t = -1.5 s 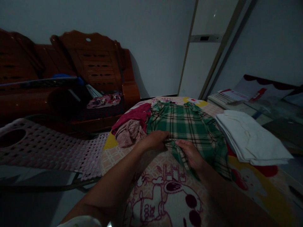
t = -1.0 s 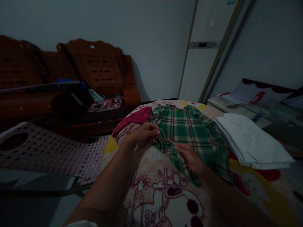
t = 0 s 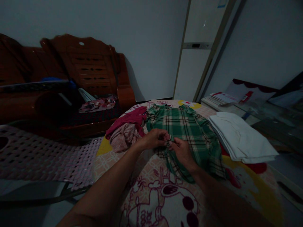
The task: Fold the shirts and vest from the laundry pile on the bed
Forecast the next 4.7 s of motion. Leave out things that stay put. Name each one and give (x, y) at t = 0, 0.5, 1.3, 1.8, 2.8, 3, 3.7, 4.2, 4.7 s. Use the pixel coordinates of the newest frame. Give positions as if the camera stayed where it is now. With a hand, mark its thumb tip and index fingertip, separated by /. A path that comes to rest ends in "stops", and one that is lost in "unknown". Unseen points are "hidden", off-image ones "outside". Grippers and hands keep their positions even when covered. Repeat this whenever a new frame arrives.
left hand: (167, 145)/(167, 142) (163, 140)/(167, 130) (147, 122)/(144, 121) (146, 121)/(144, 121) (148, 121)/(144, 122) stops
right hand: (169, 143)/(169, 146) (170, 142)/(168, 144) (175, 147)/(174, 147) (176, 159)/(176, 155) (175, 155)/(176, 155) (176, 154)/(176, 156) (176, 151)/(175, 153) (179, 147)/(178, 152) (177, 152)/(176, 147)

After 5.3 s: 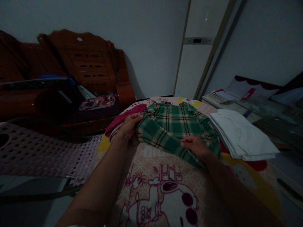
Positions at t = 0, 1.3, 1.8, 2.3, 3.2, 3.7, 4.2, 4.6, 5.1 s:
green plaid shirt: (178, 129) (177, 136) (174, 137) (174, 138) (174, 136) (175, 137) (175, 138) (174, 139) (178, 139)
left hand: (145, 117)/(141, 119) (135, 142)/(136, 138) (140, 131)/(141, 132) (146, 119)/(147, 116) (140, 108)/(139, 110) (143, 110)/(141, 106) (136, 141)/(133, 140) (127, 158)/(123, 159) (156, 159)/(153, 163)
right hand: (181, 144)/(181, 144) (159, 161)/(152, 154) (127, 176)/(119, 170) (152, 166)/(146, 166) (151, 170)/(145, 169) (153, 175)/(145, 174) (151, 168)/(147, 170) (152, 169)/(148, 170) (154, 153)/(152, 160)

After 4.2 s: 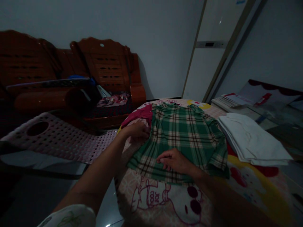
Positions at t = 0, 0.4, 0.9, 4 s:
green plaid shirt: (182, 136) (181, 137) (186, 137) (189, 137)
left hand: (146, 136)/(144, 135) (139, 150)/(135, 151) (165, 152)/(161, 156) (169, 118)/(168, 112)
right hand: (160, 161)/(156, 163) (160, 161)/(156, 162) (163, 147)/(160, 154) (186, 151)/(182, 147)

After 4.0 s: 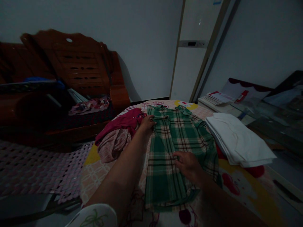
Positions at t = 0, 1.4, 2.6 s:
left hand: (156, 123)/(155, 117) (152, 118)/(153, 120) (159, 124)/(164, 118)
right hand: (176, 161)/(171, 157) (174, 115)/(171, 114) (192, 117)/(195, 116)

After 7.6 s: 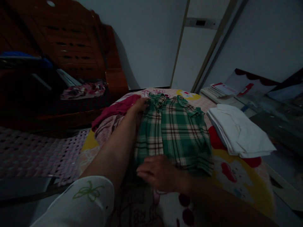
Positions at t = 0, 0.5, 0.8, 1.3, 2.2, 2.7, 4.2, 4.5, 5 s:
left hand: (147, 107)/(151, 100) (148, 119)/(151, 112) (161, 127)/(162, 119) (156, 119)/(160, 118) unknown
right hand: (140, 174)/(142, 178) (161, 177)/(156, 156) (160, 179)/(156, 156) unknown

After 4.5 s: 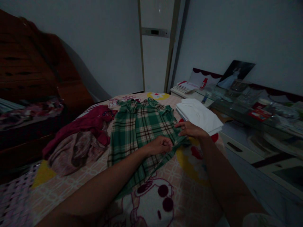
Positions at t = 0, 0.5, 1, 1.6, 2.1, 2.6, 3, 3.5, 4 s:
green plaid shirt: (144, 132) (146, 134) (147, 133) (149, 134) (149, 134) (150, 134) (148, 134) stops
left hand: (173, 151)/(171, 150) (181, 163)/(177, 164) (178, 166)/(185, 152) (179, 166)/(185, 152) (179, 166)/(185, 152) (179, 166)/(186, 154) (179, 166)/(186, 154) (178, 165)/(186, 154) (172, 146)/(178, 141)
right hand: (179, 135)/(174, 128) (194, 136)/(191, 136) (184, 129)/(184, 129) (171, 104)/(169, 99) unknown

